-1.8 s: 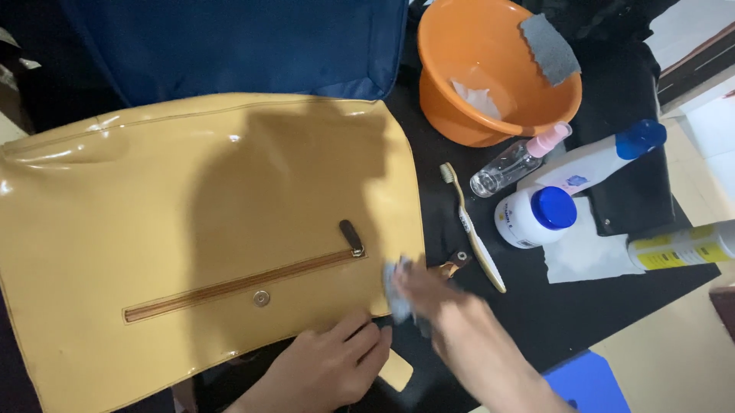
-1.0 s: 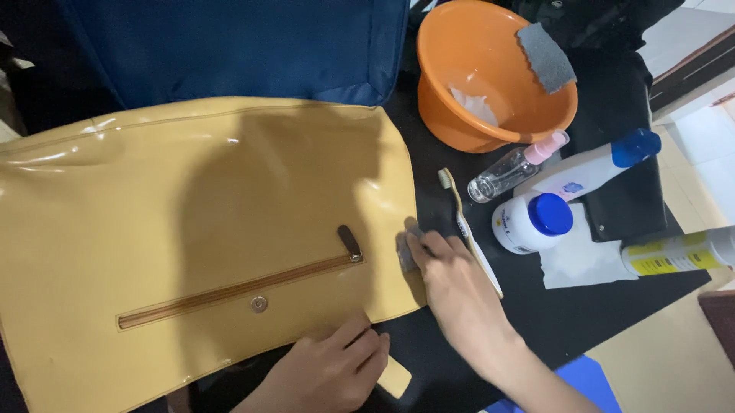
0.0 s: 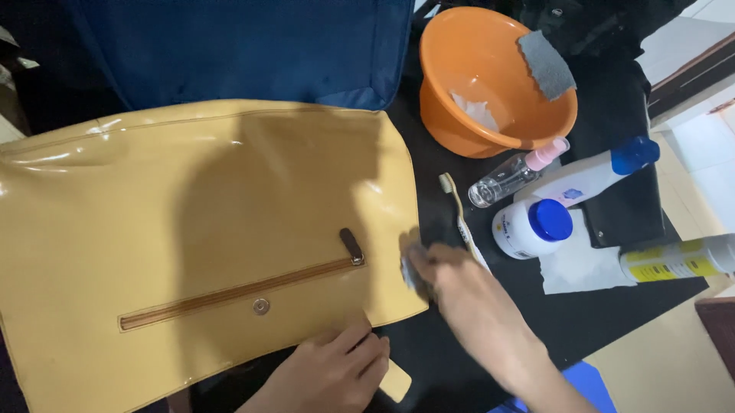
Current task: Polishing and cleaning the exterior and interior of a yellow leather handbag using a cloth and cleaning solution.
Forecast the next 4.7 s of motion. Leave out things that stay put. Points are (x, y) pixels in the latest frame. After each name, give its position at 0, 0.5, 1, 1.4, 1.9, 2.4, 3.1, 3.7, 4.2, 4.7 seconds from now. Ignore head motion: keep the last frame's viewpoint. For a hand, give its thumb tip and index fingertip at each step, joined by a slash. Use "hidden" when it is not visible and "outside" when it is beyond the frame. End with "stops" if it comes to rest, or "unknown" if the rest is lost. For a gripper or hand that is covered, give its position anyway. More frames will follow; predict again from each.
yellow leather handbag with brown straps: (210, 241) (210, 242) (222, 237) (226, 243) (216, 245) (217, 241) (200, 255) (192, 257) (199, 250) (198, 245)
grey cleaning cloth: (412, 268) (396, 228) (453, 274) (461, 336) (506, 321) (503, 334) (389, 340) (372, 265) (446, 252) (359, 233)
left hand: (371, 352)/(375, 346) (371, 351)/(374, 346) (370, 339)/(379, 327) (362, 334)/(371, 319) (369, 344)/(352, 317) (356, 298)/(367, 297) (301, 353)/(318, 299) (66, 373)/(61, 346) (51, 273)/(23, 262) (53, 286)/(22, 265)
right hand: (442, 282)/(405, 250) (399, 242)/(398, 211) (488, 294)/(460, 254) (481, 337)/(458, 307) (516, 312)/(526, 282) (518, 322)/(527, 293) (406, 289)/(382, 279) (364, 227)/(362, 205) (466, 228)/(472, 196) (387, 246)/(362, 236)

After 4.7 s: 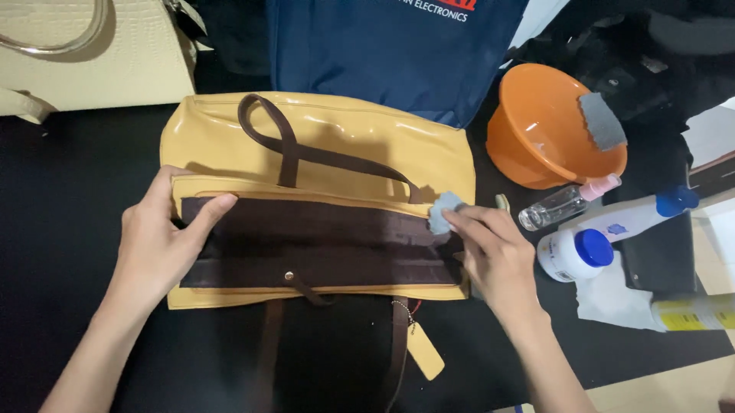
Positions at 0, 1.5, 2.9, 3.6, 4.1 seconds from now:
grey cleaning cloth: (443, 213) (197, 195) (354, 289) (416, 305) hidden
left hand: (227, 199)/(204, 182) (233, 247)/(199, 198) (231, 247)/(199, 185) (230, 293)/(207, 183) (227, 300)/(205, 175)
right hand: (464, 229)/(447, 215) (238, 223)/(202, 196) (397, 329)/(348, 289) (415, 307)/(401, 291) (391, 292)/(378, 272)

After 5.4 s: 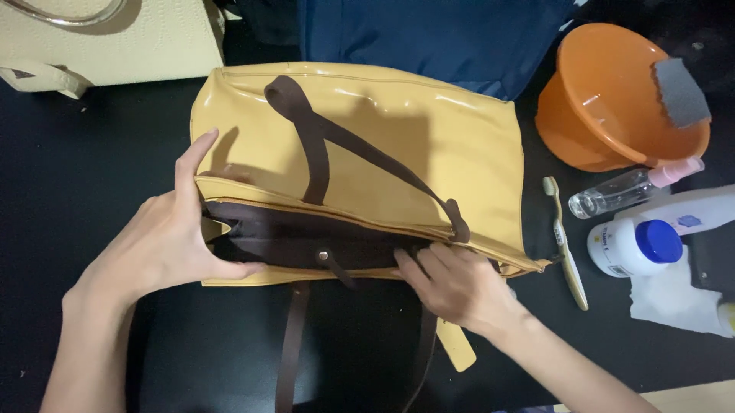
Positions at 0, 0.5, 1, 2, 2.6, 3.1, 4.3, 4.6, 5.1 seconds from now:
grey cleaning cloth: hidden hidden (382, 243) (307, 248) (295, 248) (294, 260) (370, 317) (363, 293) (378, 266)
left hand: (263, 274)/(213, 132) (279, 252)/(233, 123) (283, 221)/(260, 129) (269, 225)/(265, 141) (273, 223)/(266, 151) (275, 219)/(253, 160) (270, 230)/(259, 161) (275, 240)/(264, 172) (268, 228)/(251, 170)
right hand: (413, 263)/(403, 254) (402, 232)/(414, 240) (366, 240)/(352, 191) (252, 271)/(206, 249) (234, 269)/(201, 258) (214, 267)/(191, 242) (382, 299)/(353, 257) (304, 285)/(309, 251) (379, 315)/(339, 258)

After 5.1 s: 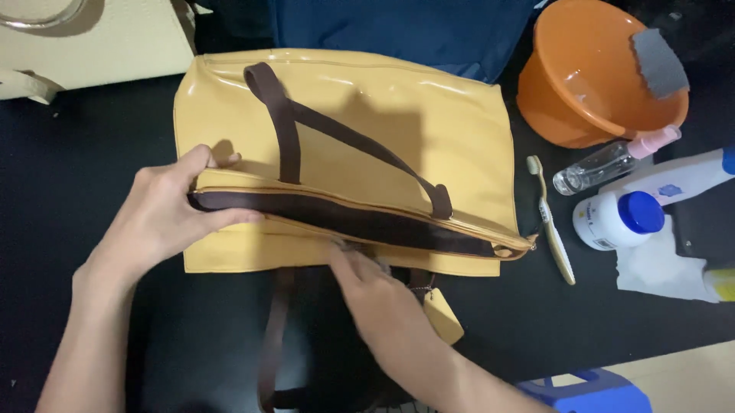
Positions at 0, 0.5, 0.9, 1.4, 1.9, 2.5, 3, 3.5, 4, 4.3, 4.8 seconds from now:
yellow leather handbag with brown straps: (345, 166) (344, 167) (346, 168) (342, 167) (337, 170) (335, 169) (331, 174) (328, 171) (334, 172) (333, 171) (328, 170)
grey cleaning cloth: (365, 255) (403, 311) (428, 303) (355, 254) (428, 295) (437, 301) (425, 273) (473, 279) (485, 285) stops
left hand: (252, 224)/(231, 167) (243, 235)/(237, 198) (289, 237)/(281, 229) (297, 220)/(278, 220) (303, 224)/(294, 217) (304, 230)/(318, 214) (301, 231)/(289, 228) (303, 229)/(310, 220) (305, 228)/(316, 216) (303, 226)/(311, 222) (300, 228)/(293, 224)
right hand: (369, 303)/(326, 249) (412, 282)/(404, 264) (432, 268)/(418, 251) (305, 266)/(288, 255) (445, 297)/(407, 254) (440, 288)/(428, 256) (435, 263)/(416, 253) (471, 252)/(466, 243) (477, 253)/(472, 247) (489, 238)/(487, 237) (498, 244)/(500, 240)

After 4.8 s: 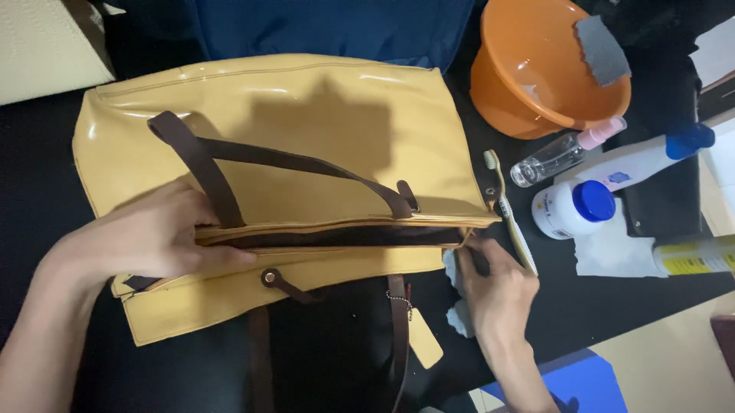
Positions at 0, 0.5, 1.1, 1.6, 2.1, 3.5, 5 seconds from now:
grey cleaning cloth: (457, 289) (445, 284) (413, 282) (360, 285) (338, 268) (272, 292) (285, 285)
left hand: (251, 258)/(245, 252) (249, 258)/(235, 258) (250, 256)/(252, 238) (248, 253)/(246, 239) (242, 251)/(248, 237) (256, 255)/(183, 242) (247, 255)/(221, 252)
right hand: (465, 248)/(467, 243) (443, 257)/(445, 248) (415, 269)/(403, 251) (368, 279)/(339, 267) (255, 305)/(224, 300) (210, 334)/(149, 314) (224, 323)/(162, 317)

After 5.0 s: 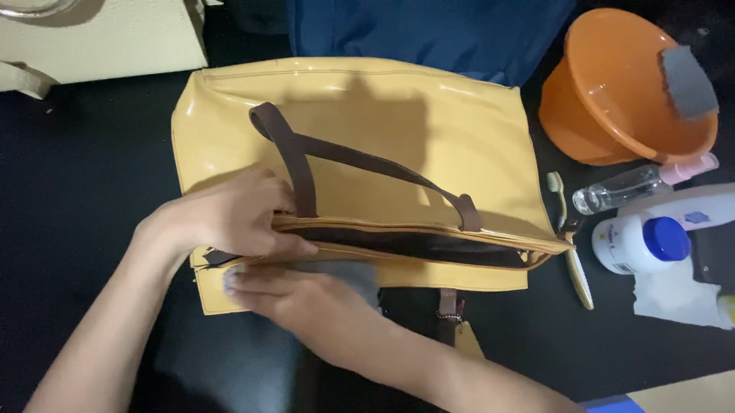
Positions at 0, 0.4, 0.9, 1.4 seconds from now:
grey cleaning cloth: (342, 279) (396, 300) (483, 309) (505, 328)
left hand: (312, 244)/(286, 238) (313, 248)/(294, 240) (314, 250)/(314, 239) (316, 252)/(320, 237)
right hand: (282, 307)/(231, 292) (423, 307)/(367, 279) (515, 305)/(475, 269) (540, 332)/(505, 276)

